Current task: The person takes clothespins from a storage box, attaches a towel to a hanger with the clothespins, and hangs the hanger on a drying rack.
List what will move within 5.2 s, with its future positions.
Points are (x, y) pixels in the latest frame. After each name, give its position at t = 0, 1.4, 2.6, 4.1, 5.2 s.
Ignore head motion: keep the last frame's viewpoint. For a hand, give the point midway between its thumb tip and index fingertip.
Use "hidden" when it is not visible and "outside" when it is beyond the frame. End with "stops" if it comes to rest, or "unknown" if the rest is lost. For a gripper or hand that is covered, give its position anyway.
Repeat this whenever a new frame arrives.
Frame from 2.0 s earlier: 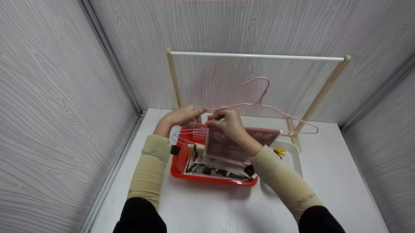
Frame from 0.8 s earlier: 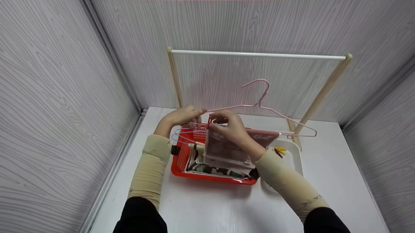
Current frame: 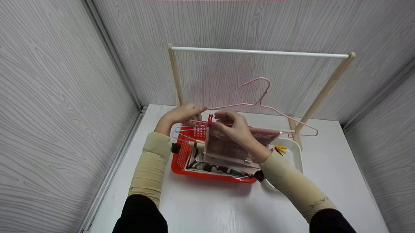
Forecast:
right hand: (212, 117) (226, 137) (245, 146) (266, 149) (274, 152)

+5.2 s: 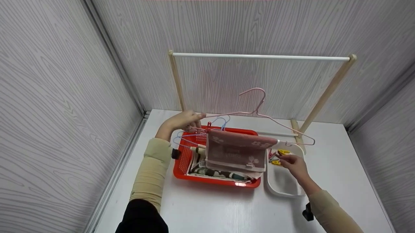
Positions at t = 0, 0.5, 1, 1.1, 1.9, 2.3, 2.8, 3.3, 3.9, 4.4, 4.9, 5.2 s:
right hand: (277, 156) (279, 158) (280, 158) (280, 158) (281, 160) stops

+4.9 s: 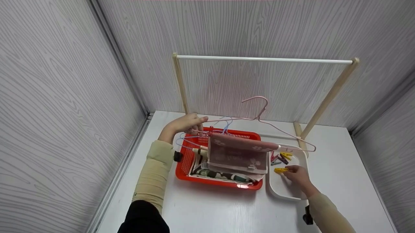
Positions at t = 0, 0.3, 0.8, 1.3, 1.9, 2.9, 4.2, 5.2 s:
yellow clothespin: (281, 170) (281, 171) (281, 170) (281, 168) (278, 165) (281, 162) (281, 159) (285, 150)
right hand: (283, 167) (282, 166) (282, 164) (283, 161) (280, 159) (283, 156) (283, 151) (288, 148)

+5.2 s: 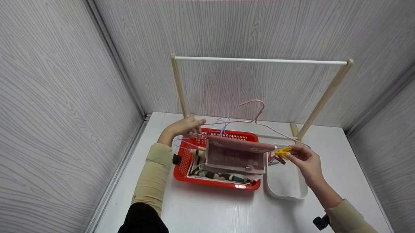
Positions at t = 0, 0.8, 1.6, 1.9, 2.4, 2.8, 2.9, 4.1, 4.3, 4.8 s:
yellow clothespin: (282, 151) (282, 150) (277, 149) (277, 150) (278, 151) (279, 147) (279, 147) stops
left hand: (201, 125) (201, 125) (200, 121) (199, 127) (199, 127) (199, 127) (200, 126) (201, 120) (201, 121) (197, 113)
right hand: (285, 148) (285, 147) (278, 147) (277, 148) (277, 149) (279, 143) (279, 143) (280, 140) (282, 140) (287, 137)

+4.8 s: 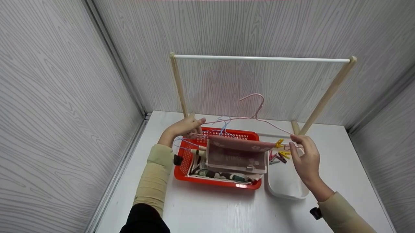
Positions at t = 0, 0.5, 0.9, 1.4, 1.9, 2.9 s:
pink wire hanger: (255, 117) (256, 118) (256, 118) (256, 118) (257, 117) (260, 108)
red clothespin: (209, 133) (209, 134) (210, 135) (210, 135) (211, 133) (213, 125)
left hand: (197, 112) (198, 113) (202, 120) (201, 118) (202, 128) (204, 114)
right hand: (288, 136) (297, 130) (295, 129) (291, 133) (294, 134) (298, 128)

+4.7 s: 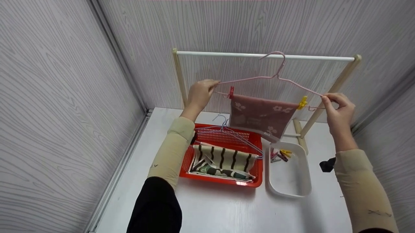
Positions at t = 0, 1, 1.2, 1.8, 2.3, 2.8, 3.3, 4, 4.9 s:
pink floral towel: (261, 118) (258, 121) (258, 122) (256, 125) (255, 124) (257, 118) stops
red clothespin: (231, 93) (230, 96) (231, 97) (228, 101) (228, 100) (242, 87) stops
yellow clothespin: (303, 103) (298, 109) (298, 111) (294, 116) (291, 117) (290, 115) stops
left hand: (216, 80) (216, 83) (219, 84) (217, 88) (217, 89) (212, 97) (197, 111) (179, 124) (173, 141)
right hand: (320, 93) (315, 92) (314, 94) (309, 100) (307, 102) (304, 109) (302, 117) (305, 127) (304, 138)

